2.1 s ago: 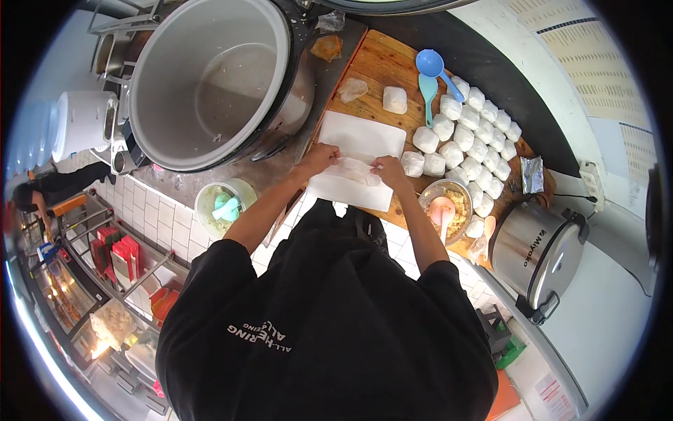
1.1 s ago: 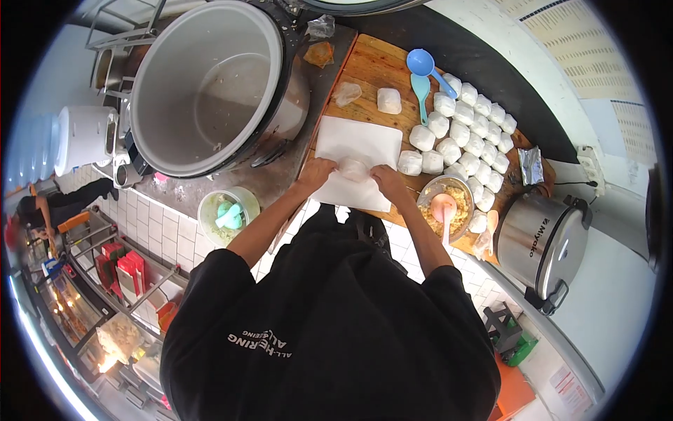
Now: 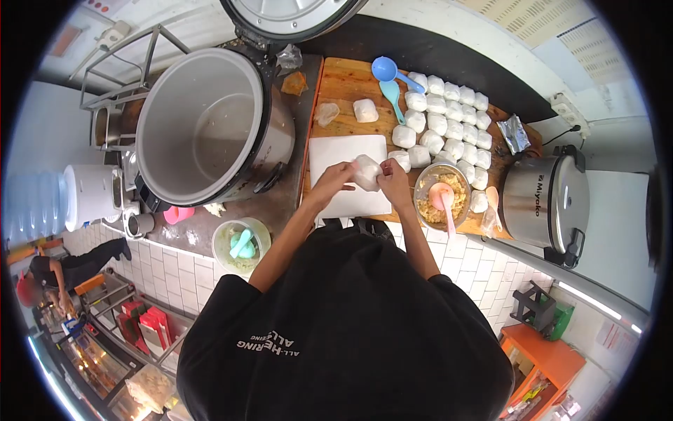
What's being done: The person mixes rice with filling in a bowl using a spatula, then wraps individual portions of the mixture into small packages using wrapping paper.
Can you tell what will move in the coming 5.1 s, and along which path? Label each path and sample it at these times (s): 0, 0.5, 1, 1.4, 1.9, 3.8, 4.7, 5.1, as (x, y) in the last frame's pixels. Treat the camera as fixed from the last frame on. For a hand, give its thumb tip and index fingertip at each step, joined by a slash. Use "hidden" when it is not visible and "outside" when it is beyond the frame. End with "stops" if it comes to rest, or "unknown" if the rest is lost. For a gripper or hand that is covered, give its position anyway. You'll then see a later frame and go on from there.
white paper-wrapped rice parcel: (366, 173) (372, 169) (348, 135) (349, 113) stops
pink plastic scoop: (443, 199) (443, 199) (443, 199) (440, 198) (457, 196) (452, 205) (444, 187) (434, 193)
left hand: (360, 172)/(357, 167) (386, 197)/(387, 159) (361, 143)/(349, 129) (361, 123)/(347, 105) (421, 196)/(416, 194) (426, 203)/(425, 200) (426, 205)/(424, 201) (429, 213)/(427, 210)
right hand: (378, 175)/(378, 169) (398, 164)/(388, 152) (425, 177)/(424, 175) (447, 215)/(457, 206) (462, 207)/(475, 194) (460, 211)/(454, 209) (446, 196)/(446, 201) (445, 203)/(441, 207)

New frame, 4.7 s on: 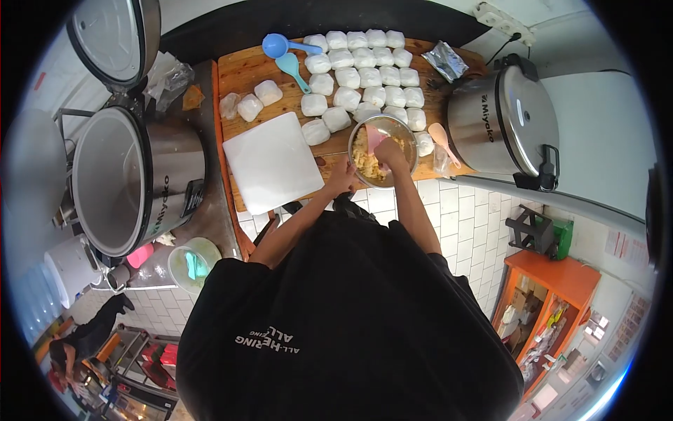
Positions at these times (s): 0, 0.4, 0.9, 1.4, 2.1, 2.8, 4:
pink plastic scoop: (376, 140) (371, 149) (389, 148) (371, 153) (371, 145) (332, 142) (311, 141)
left hand: (356, 167)/(355, 163) (361, 175)/(359, 171) (349, 155)/(347, 155) (351, 158)/(348, 159) (352, 159)/(352, 160) (271, 188)/(258, 179) (253, 185)/(240, 173)
right hand: (376, 151)/(378, 156) (380, 158)/(379, 163) (397, 153)/(400, 153) (366, 171)/(370, 171) (365, 160)/(376, 157) (345, 158)/(340, 154) (320, 164)/(316, 147)

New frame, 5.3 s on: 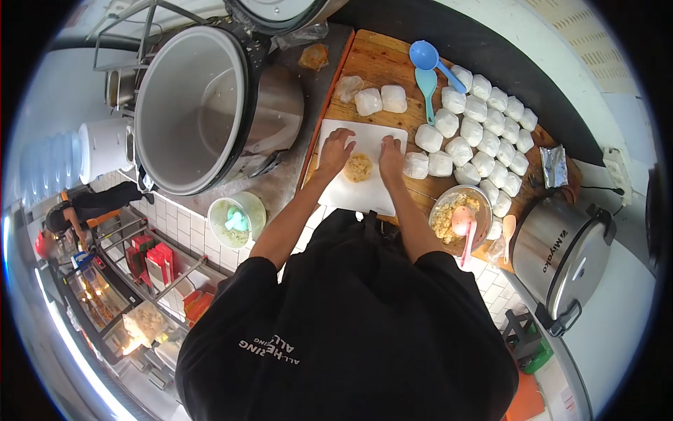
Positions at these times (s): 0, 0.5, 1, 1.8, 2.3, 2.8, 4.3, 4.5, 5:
white wrapping paper for a rice parcel: (360, 167) (360, 167) (360, 167) (361, 166) (359, 167) (361, 167) (358, 172) (356, 175) (353, 186)
left hand: (353, 144)/(352, 135) (369, 140)/(371, 133) (369, 139)/(372, 131) (374, 138)/(372, 130) (370, 137)/(369, 130) (371, 137)/(369, 130) (336, 150)/(324, 127) (330, 147)/(335, 132) (330, 194)/(334, 190)
right hand: (383, 144)/(385, 142) (382, 148)/(386, 146) (383, 141)/(386, 134) (384, 139)/(385, 139) (384, 140)/(388, 139) (389, 138)/(395, 125) (379, 160)/(391, 150) (387, 149)/(391, 133) (375, 186)/(360, 178)

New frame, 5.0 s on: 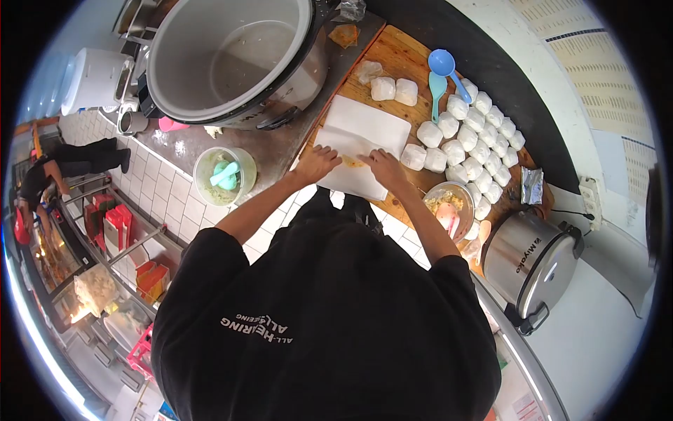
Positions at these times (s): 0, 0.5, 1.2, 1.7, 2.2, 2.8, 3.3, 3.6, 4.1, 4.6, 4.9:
white wrapping paper for a rice parcel: (353, 163) (350, 165) (354, 155) (360, 148) (358, 153) (358, 151) (363, 162) (375, 145) (402, 137) (401, 125) (435, 90)
left hand: (331, 165)/(336, 162) (335, 187)/(338, 182) (341, 146)/(340, 142) (343, 140)/(341, 131) (335, 159)/(340, 152) (340, 145)/(343, 140) (352, 163)/(357, 153) (366, 148)/(364, 139) (412, 161)/(411, 130) (416, 141)/(407, 122) (441, 103)/(428, 88)
right hand: (376, 165)/(364, 155) (362, 168)/(361, 159) (370, 150)/(377, 149) (375, 147)/(378, 142) (377, 164)/(375, 154) (375, 149)/(374, 143) (372, 166)/(370, 155) (387, 152)/(390, 143) (427, 136)/(416, 127) (444, 158)/(435, 151) (460, 224)/(473, 223)

